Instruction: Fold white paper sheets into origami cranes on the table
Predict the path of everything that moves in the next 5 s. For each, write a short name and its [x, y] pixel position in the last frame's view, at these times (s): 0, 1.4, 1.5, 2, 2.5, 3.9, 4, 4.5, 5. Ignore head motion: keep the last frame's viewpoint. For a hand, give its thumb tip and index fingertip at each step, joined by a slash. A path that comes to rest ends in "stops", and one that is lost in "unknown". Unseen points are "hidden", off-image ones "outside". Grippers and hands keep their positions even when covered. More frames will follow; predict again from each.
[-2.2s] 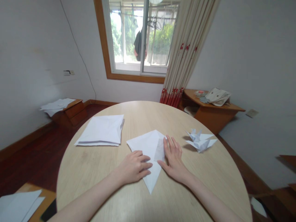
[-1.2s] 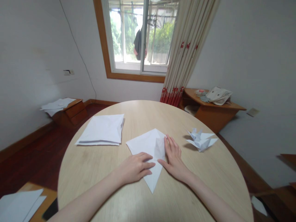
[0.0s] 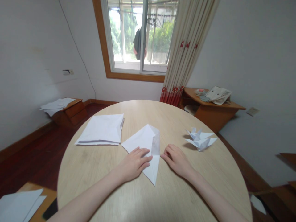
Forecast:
left hand: [149, 164]/[153, 159] [147, 162]/[153, 159] [147, 162]/[153, 159] [147, 162]/[153, 159] [147, 162]/[153, 159] [155, 173]/[157, 159] [155, 174]/[158, 160] [156, 184]/[160, 164] [157, 187]/[161, 166]
right hand: [162, 153]/[166, 157] [159, 163]/[162, 167] [159, 165]/[162, 169] [159, 174]/[160, 178] [160, 183]/[162, 186] [163, 155]/[156, 152] [163, 155]/[156, 152] [167, 156]/[157, 152] [166, 158]/[155, 150]

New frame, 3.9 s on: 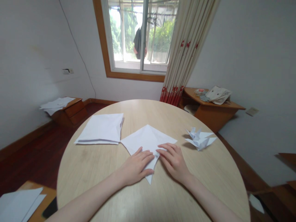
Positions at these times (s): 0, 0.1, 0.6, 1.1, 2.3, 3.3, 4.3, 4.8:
left hand: [154, 172]/[156, 158] [154, 173]/[157, 160] [156, 183]/[159, 164] [156, 186]/[161, 165] [150, 178]/[148, 174] [147, 159]/[150, 157] [145, 151]/[142, 142] [144, 150]/[143, 138]
right hand: [163, 154]/[156, 151] [162, 154]/[156, 151] [166, 155]/[157, 151] [165, 158]/[155, 150] [161, 156]/[155, 150] [159, 165]/[155, 151] [162, 152]/[162, 157] [161, 152]/[163, 157]

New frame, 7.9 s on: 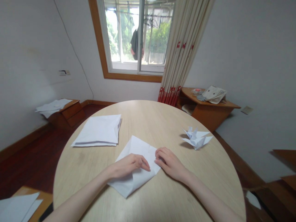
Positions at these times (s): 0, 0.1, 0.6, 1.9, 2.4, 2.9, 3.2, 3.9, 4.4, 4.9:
white paper sheet being folded: [134, 166] [132, 169] [129, 175] stops
left hand: [144, 161]/[153, 174] [143, 156]/[150, 177] [149, 175]/[146, 176] [145, 177]/[141, 172] [145, 175]/[145, 168] [146, 171]/[147, 168] [146, 170]/[147, 168] unknown
right hand: [156, 160]/[158, 162] [153, 162]/[156, 164] [151, 166]/[154, 168] [151, 167]/[154, 168] [151, 166]/[153, 168] [152, 161]/[154, 161] [154, 166]/[156, 168] [156, 169]/[161, 178] [160, 161]/[166, 170] [163, 156]/[169, 165]

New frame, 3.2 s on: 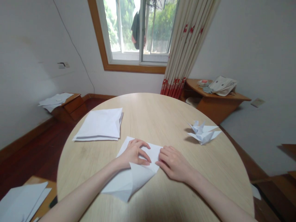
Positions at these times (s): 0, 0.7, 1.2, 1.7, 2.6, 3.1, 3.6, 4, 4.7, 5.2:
white paper sheet being folded: [133, 168] [133, 168] [134, 168] [134, 168] [133, 168] [132, 168] [132, 167] [139, 172] [139, 168] [143, 160]
right hand: [157, 161]/[160, 163] [159, 165]/[164, 173] [163, 156]/[170, 165] [167, 151]/[173, 160] [170, 147]/[176, 155] [160, 154]/[160, 156] [157, 159]/[156, 160] [161, 150]/[161, 158] [159, 158]/[153, 152] [161, 162]/[153, 148]

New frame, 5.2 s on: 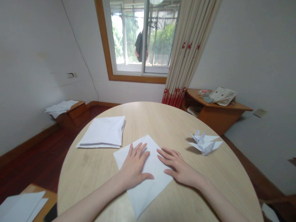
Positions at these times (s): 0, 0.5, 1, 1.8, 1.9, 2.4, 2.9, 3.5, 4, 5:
white paper sheet being folded: [144, 170] [149, 167] [153, 158] [148, 155] [148, 156] [149, 154] [155, 150] [156, 148] [157, 148] [156, 144]
left hand: [155, 180]/[151, 154] [158, 181]/[156, 159] [154, 170]/[155, 159] [152, 169]/[150, 153] [153, 171]/[150, 153] [151, 169]/[149, 153] [144, 157]/[145, 156] [152, 174]/[151, 156] [150, 163]/[149, 162] [146, 155]/[146, 157]
right hand: [162, 172]/[155, 158] [165, 162]/[160, 156] [168, 157]/[161, 153] [171, 158]/[159, 152] [170, 159]/[159, 153] [167, 163]/[159, 160] [165, 167]/[157, 166] [162, 176]/[155, 160] [163, 186]/[154, 160] [168, 155]/[169, 143]

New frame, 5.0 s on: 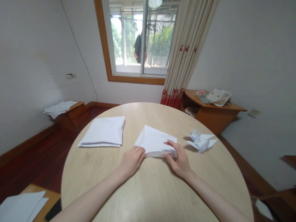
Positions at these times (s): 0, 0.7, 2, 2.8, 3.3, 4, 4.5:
white paper sheet being folded: [155, 142] [153, 142] [149, 148] [147, 150] [147, 150] [147, 149] [146, 147]
left hand: [146, 153]/[145, 155] [144, 153]/[144, 156] [149, 167]/[154, 159] [151, 173]/[155, 159] unknown
right hand: [167, 153]/[167, 141] [156, 149]/[152, 146] [155, 150]/[152, 148] [155, 151]/[153, 151] [154, 151]/[154, 151] [154, 151]/[153, 151] [157, 150]/[156, 148]

